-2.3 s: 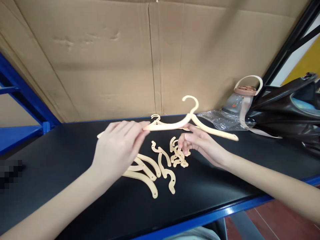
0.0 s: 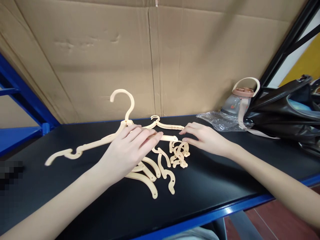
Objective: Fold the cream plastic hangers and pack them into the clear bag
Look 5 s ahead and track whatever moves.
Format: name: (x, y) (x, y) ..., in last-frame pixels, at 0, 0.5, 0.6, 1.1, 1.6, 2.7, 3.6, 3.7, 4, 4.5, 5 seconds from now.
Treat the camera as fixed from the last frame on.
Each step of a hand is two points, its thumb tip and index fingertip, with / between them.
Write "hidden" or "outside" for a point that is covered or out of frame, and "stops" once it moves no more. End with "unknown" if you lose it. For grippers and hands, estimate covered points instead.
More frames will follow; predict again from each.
cream plastic hanger: (126, 124) (122, 121) (120, 120) (122, 123) (120, 126) (123, 139) (122, 148) (119, 153) (114, 152) (111, 153) (115, 150)
cream notched hanger end piece: (162, 154) (162, 154) (162, 154) (161, 153) (165, 147) (180, 140) (182, 145) (178, 139) (174, 140) (172, 139) (171, 142)
left hand: (146, 139)/(160, 135) (140, 136)/(158, 133) (140, 135)/(156, 131) (139, 137)/(158, 132) (141, 139)/(160, 132) (144, 145)/(157, 142) (157, 150)/(165, 150) (158, 149)/(165, 148) (153, 146)/(163, 143) (147, 145)/(161, 142) (151, 148)/(162, 145)
right hand: (184, 139)/(180, 136) (176, 159)/(169, 153) (171, 163)/(163, 156) (149, 152)/(156, 151) (149, 140)/(152, 142) (173, 143)/(172, 139) (170, 151)/(174, 150) (174, 146)/(176, 141) (177, 143)/(178, 142) (177, 142)/(176, 142) (179, 145)/(173, 148)

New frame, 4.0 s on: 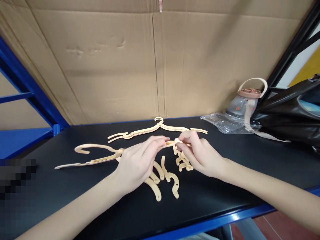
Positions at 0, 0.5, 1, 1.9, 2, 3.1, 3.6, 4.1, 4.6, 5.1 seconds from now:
cream plastic hanger: (119, 154) (117, 154) (119, 152) (120, 156) (119, 155) (152, 104) (161, 111) (161, 120) stops
cream notched hanger end piece: (178, 142) (176, 141) (174, 144) (175, 142) (175, 142) (196, 124) (197, 122) (196, 127) stops
left hand: (157, 148)/(166, 145) (151, 147)/(165, 144) (155, 150)/(165, 147) (155, 149)/(165, 144) (156, 150)/(165, 145) (139, 128)/(144, 111) (129, 126)/(125, 123) (133, 133)/(128, 132) (133, 134)/(127, 134) (133, 137)/(128, 134)
right hand: (180, 146)/(181, 144) (181, 144)/(179, 145) (183, 148)/(177, 151) (184, 145)/(181, 150) (185, 145)/(180, 149) (187, 125)/(186, 120) (188, 125)/(191, 124) (189, 128)/(191, 129) stops

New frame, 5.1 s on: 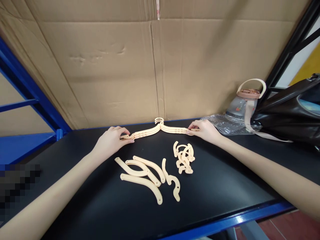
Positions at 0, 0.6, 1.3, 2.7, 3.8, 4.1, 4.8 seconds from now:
cream curved hanger arm: (144, 167) (144, 167) (144, 167) (144, 167) (155, 158) stops
cream curved hanger arm: (152, 164) (152, 164) (152, 164) (152, 164) (159, 153) stops
left hand: (134, 140)/(129, 137) (133, 142)/(131, 132) (122, 143)/(119, 133) (135, 163)/(141, 156) (147, 151)/(144, 157) (146, 151)/(145, 157) (145, 153)/(148, 153)
right hand: (188, 131)/(190, 131) (188, 127)/(189, 125) (196, 135)/(195, 124) (188, 151)/(182, 152) (188, 149)/(181, 152) (189, 147)/(181, 151) (189, 141)/(187, 146)

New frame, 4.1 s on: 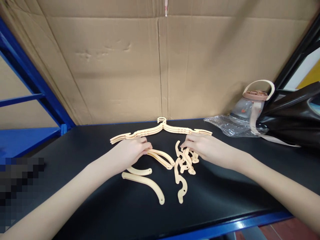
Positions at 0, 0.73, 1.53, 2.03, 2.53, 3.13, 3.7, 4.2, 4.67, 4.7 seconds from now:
cream hanger hook piece: (187, 158) (189, 158) (172, 161) (174, 159) (173, 150) (174, 146) (180, 141) (172, 162) (174, 156) (174, 156)
cream curved hanger arm: (156, 157) (156, 159) (162, 165) (162, 165) (162, 165) (162, 165) (162, 165) (155, 158) (155, 153) (155, 152)
cream curved hanger arm: (161, 153) (160, 154) hidden hidden hidden (167, 157) stops
left hand: (148, 150)/(147, 156) (148, 151)/(150, 151) (166, 156)/(165, 165) (168, 152)/(165, 162) (162, 140)/(164, 150) (164, 140)/(164, 149) (152, 139)/(152, 140) (138, 153)/(143, 150) unknown
right hand: (193, 147)/(184, 151) (192, 141)/(190, 147) (187, 142)/(184, 144) (188, 140)/(182, 141) (186, 145)/(180, 152) (181, 155)/(178, 154) (180, 147)/(178, 150) (174, 164)/(172, 163) (176, 158)/(173, 160) (176, 158)/(173, 160)

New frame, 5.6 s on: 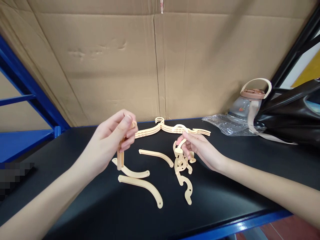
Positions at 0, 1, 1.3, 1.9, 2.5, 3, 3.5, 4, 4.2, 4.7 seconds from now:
cream hanger hook piece: (182, 137) (182, 150) (181, 158) (179, 177) (177, 164) (172, 133) (143, 112) (130, 110) (141, 112) (150, 118)
cream curved hanger arm: (122, 147) (141, 147) (142, 154) (138, 159) (139, 161) (136, 152) (113, 141) (113, 139) (121, 141) (128, 143)
cream curved hanger arm: (158, 155) (158, 155) (158, 155) (158, 155) (158, 155) (158, 155) (156, 160) (170, 131) (178, 130) (198, 131)
left hand: (134, 115)/(135, 129) (160, 149)/(157, 154) (163, 153)/(161, 155) (163, 156)/(161, 158) (162, 159)/(161, 164) (159, 148)/(159, 146) (137, 132)/(137, 128) (136, 123)/(138, 132) (142, 128)/(145, 134) (149, 134)/(151, 135)
right hand: (184, 131)/(177, 145) (182, 151)/(170, 145) (180, 155)/(169, 149) (178, 163)/(170, 161) (180, 162)/(167, 161) (174, 153)/(168, 143) (170, 157)/(172, 161) (182, 132)/(190, 142) (187, 129)/(190, 130) (197, 117)/(193, 122)

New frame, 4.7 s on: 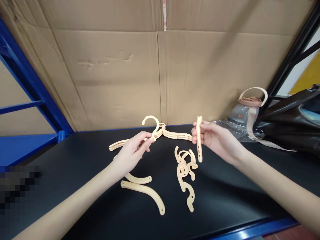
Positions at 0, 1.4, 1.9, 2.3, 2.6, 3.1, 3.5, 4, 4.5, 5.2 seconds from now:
cream hanger hook piece: (154, 124) (177, 150) (173, 151) (169, 140) (170, 139) (184, 120) (194, 118) (222, 117) (217, 134) (218, 131)
cream curved hanger arm: (134, 149) (147, 167) (144, 168) (150, 163) (150, 162) (161, 143) (168, 150) (192, 134) (191, 149) (186, 150)
cream curved hanger arm: (199, 138) (189, 154) (189, 159) (185, 158) (183, 160) (196, 142) (220, 149) (244, 153) (249, 164) (221, 159)
cream notched hanger end piece: (186, 185) (186, 185) (186, 185) (186, 185) (186, 185) (186, 185) (186, 185) (186, 185) (171, 180) (168, 174)
left hand: (153, 139)/(154, 140) (172, 166)/(172, 171) (170, 164)/(170, 168) (171, 158)/(174, 156) (170, 156)/(171, 155) (153, 146)/(153, 146) (162, 154)/(163, 153) (179, 187)/(188, 174) (165, 173)/(171, 170) (163, 178)/(163, 176)
right hand: (198, 125)/(194, 129) (177, 170)/(178, 171) (176, 167)/(177, 168) (174, 163)/(179, 157) (173, 160)/(172, 157) (186, 136)/(187, 129) (181, 156)/(170, 144) (191, 136)/(189, 131) (187, 155)/(194, 154) (190, 153)/(171, 146)

